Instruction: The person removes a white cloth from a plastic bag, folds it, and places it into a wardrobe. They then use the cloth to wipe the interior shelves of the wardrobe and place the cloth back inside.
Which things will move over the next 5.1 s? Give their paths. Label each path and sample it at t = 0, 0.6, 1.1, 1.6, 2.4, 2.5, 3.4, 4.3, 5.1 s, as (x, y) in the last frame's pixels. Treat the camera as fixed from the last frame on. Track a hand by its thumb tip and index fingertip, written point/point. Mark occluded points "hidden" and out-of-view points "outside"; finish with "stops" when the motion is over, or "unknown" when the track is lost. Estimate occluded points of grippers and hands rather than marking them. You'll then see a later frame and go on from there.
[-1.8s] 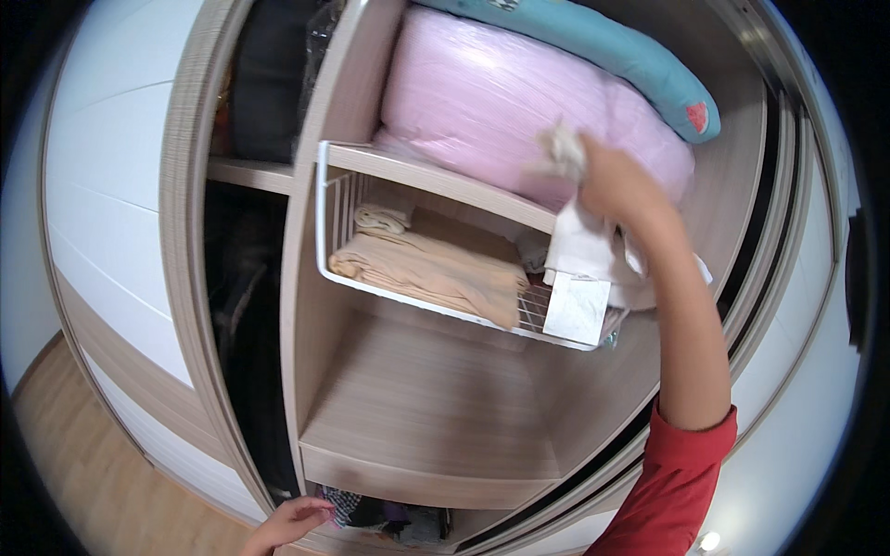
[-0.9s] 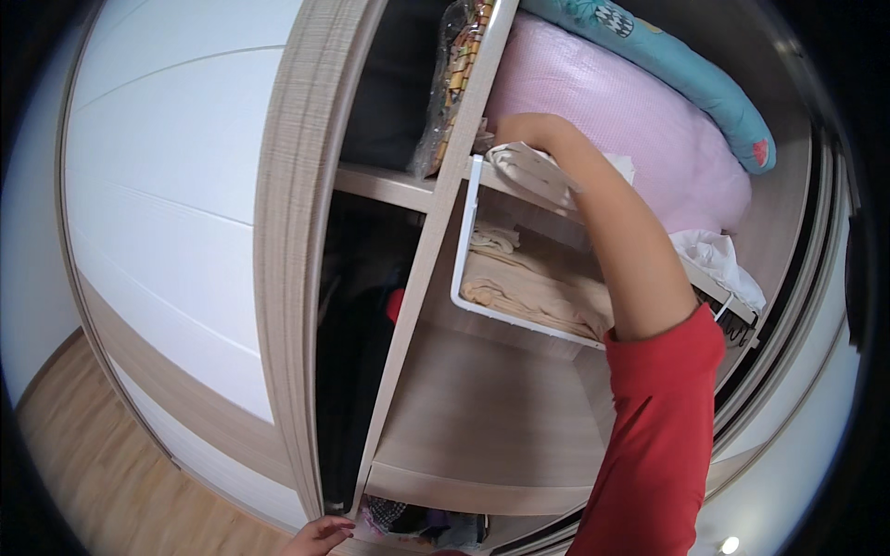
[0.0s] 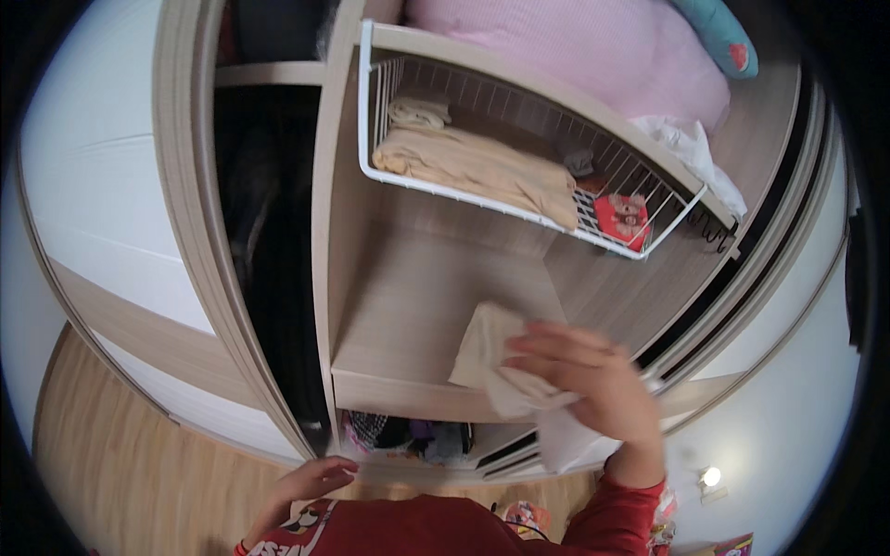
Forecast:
white cloth with label: (512, 368) (525, 381) (551, 382) (564, 419) (561, 391) (561, 392) (566, 397) (528, 323) (514, 279)
left hand: (351, 479)/(356, 468) (385, 464)/(394, 455) (521, 431)/(526, 425) (563, 377)/(563, 384) (575, 382)/(574, 357) (575, 381)/(577, 359) (569, 398)/(580, 377) (548, 311)/(543, 293) (532, 256)/(526, 253)
right hand: (572, 371)/(529, 347) (525, 358)/(532, 342) (553, 357)/(559, 352) (573, 399)/(577, 383) (594, 476)/(589, 467) (590, 479)/(585, 471) (578, 473)/(571, 466) (544, 490)/(539, 484) (525, 494)/(518, 494)

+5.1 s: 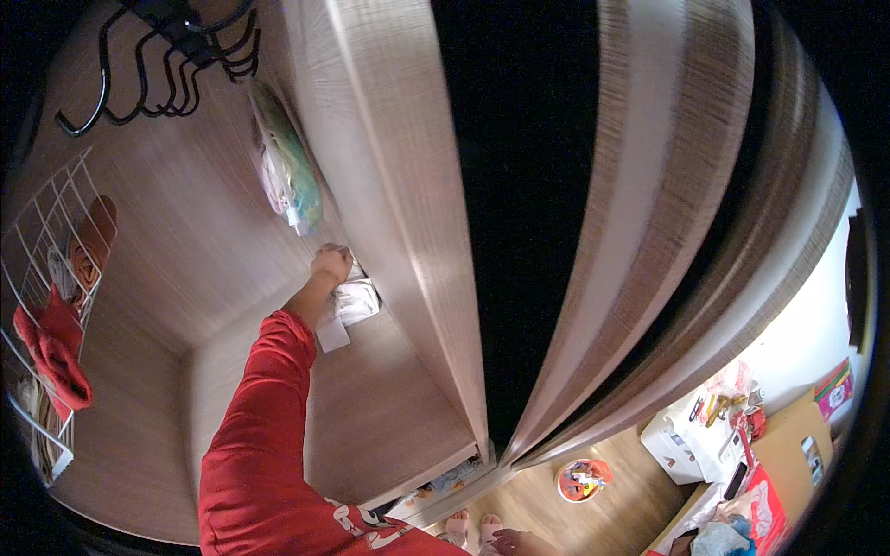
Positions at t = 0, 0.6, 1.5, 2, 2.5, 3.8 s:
white cloth with label: (350, 292) (285, 331) (269, 364) (350, 320) (330, 289) (234, 323)
left hand: (347, 252)/(344, 251) (262, 331)/(262, 325) (241, 532)/(232, 523) (217, 501)/(214, 499) stops
right hand: (500, 543)/(495, 543) (498, 555)/(489, 554) (273, 397)/(251, 364) (307, 330)/(311, 305) (286, 293)/(301, 269) (200, 356)/(192, 346)

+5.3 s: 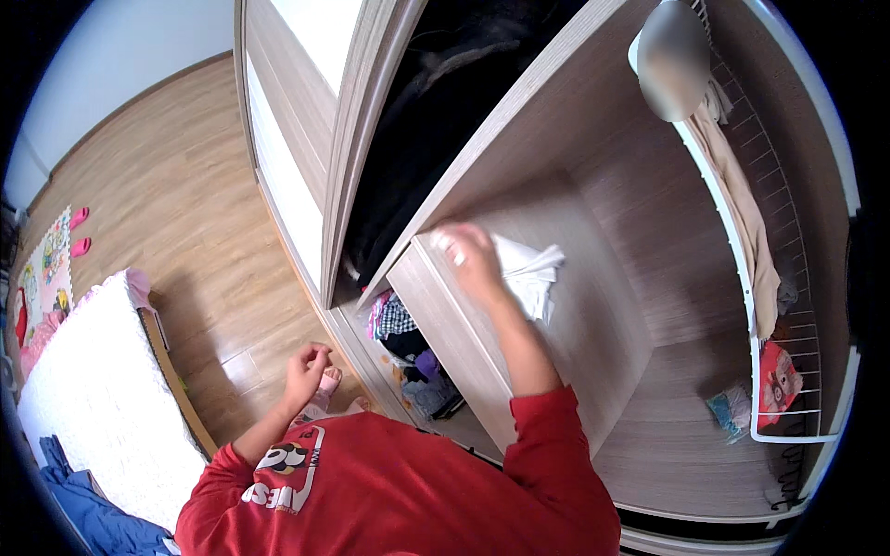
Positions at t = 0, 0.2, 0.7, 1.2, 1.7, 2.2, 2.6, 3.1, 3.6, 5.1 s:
white cloth with label: (512, 268) (518, 318) (612, 400) (513, 237) (599, 412) (486, 323) (605, 366) (470, 278) (482, 301) (582, 227)
left hand: (327, 351)/(332, 354) (321, 343)/(327, 347) (321, 338)/(326, 344) (293, 343)/(298, 348) (326, 334)/(332, 340) (335, 330)/(340, 337) (306, 338)/(312, 344) (310, 335)/(316, 341) (419, 277)/(419, 276) (495, 277)/(498, 245)
right hand: (450, 257)/(439, 240) (493, 323)/(491, 303) (606, 370)/(622, 372) (506, 208)/(524, 206) (599, 383)/(610, 392) (462, 302)/(483, 279) (594, 329)/(616, 336) (430, 272)/(427, 249) (444, 300)/(453, 273) (559, 198)/(571, 188)

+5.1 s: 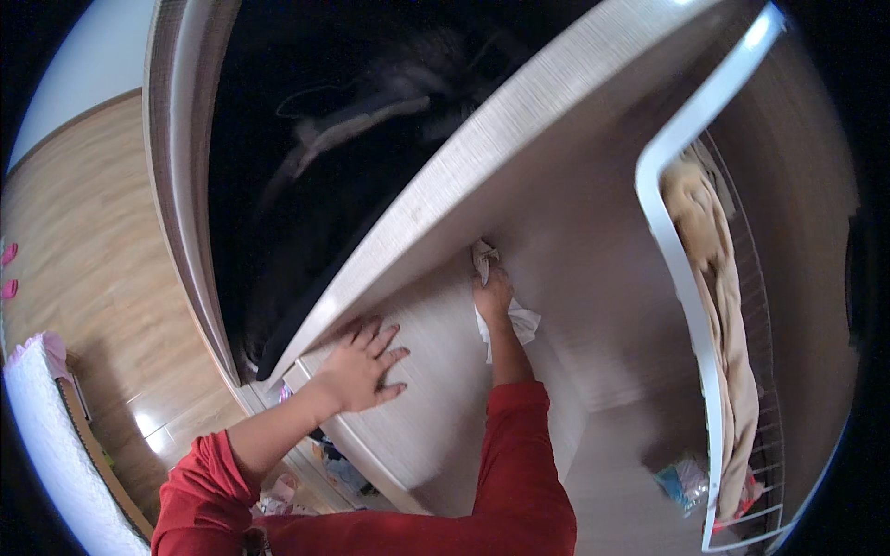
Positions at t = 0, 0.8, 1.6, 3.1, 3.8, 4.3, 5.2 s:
white cloth with label: (503, 303) (508, 291) (402, 378) (503, 548) (379, 526) (369, 516) (470, 485)
left hand: (403, 388)/(405, 348) (404, 387)/(405, 348) (408, 448)/(412, 442) (216, 423)/(220, 421) (336, 519)/(339, 509) (315, 510)/(320, 503) (257, 470)/(258, 469)
right hand: (477, 273)/(491, 259) (475, 252)/(483, 242) (337, 378)/(326, 348) (501, 505)/(520, 503) (398, 541)/(397, 512) (402, 527)/(404, 517) (489, 491)/(507, 484)

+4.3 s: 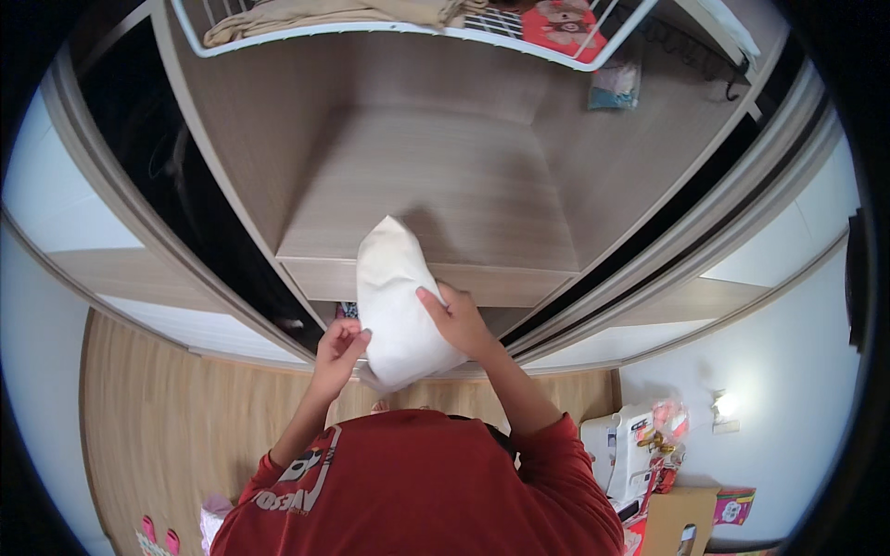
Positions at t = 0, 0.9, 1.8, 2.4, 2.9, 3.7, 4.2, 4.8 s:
white cloth with label: (400, 306) (484, 243) outside outside outside outside (344, 270) (363, 305)
left hand: (366, 334)/(365, 327) (333, 361)/(334, 360) (336, 341)/(339, 338) (307, 366)/(312, 361) (317, 366)/(318, 362) (345, 374)/(348, 365) (328, 329)/(341, 309) (306, 292)/(320, 278)
right hand: (427, 293)/(429, 288) (499, 234)/(510, 219) unknown

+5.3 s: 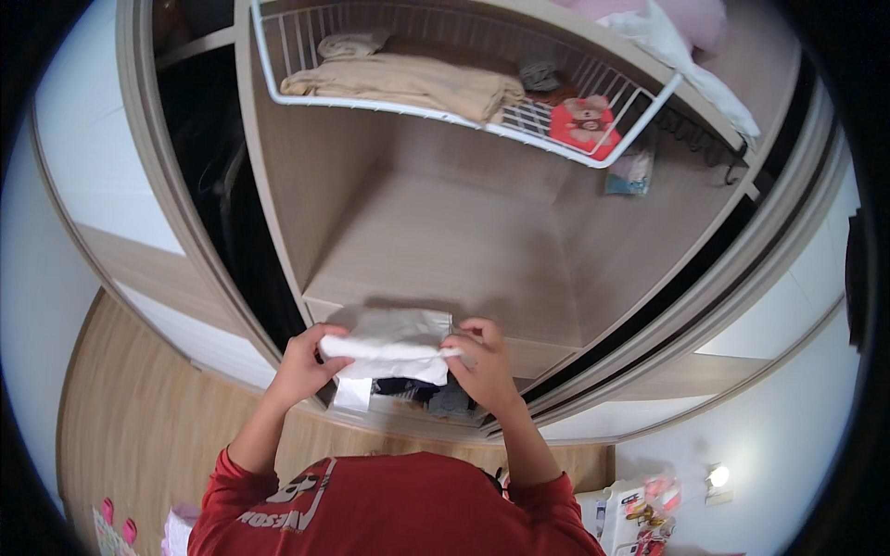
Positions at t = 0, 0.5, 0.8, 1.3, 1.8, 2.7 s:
white cloth with label: (392, 347) (404, 311) outside outside outside hidden
left hand: (348, 363)/(343, 330) (344, 275)/(345, 239) outside outside outside (425, 434)/(422, 436)
right hand: (452, 353)/(451, 335) (502, 338)/(505, 320) (542, 425)/(536, 415) (551, 468)/(549, 459) (532, 460)/(527, 451) (476, 536)/(478, 523)

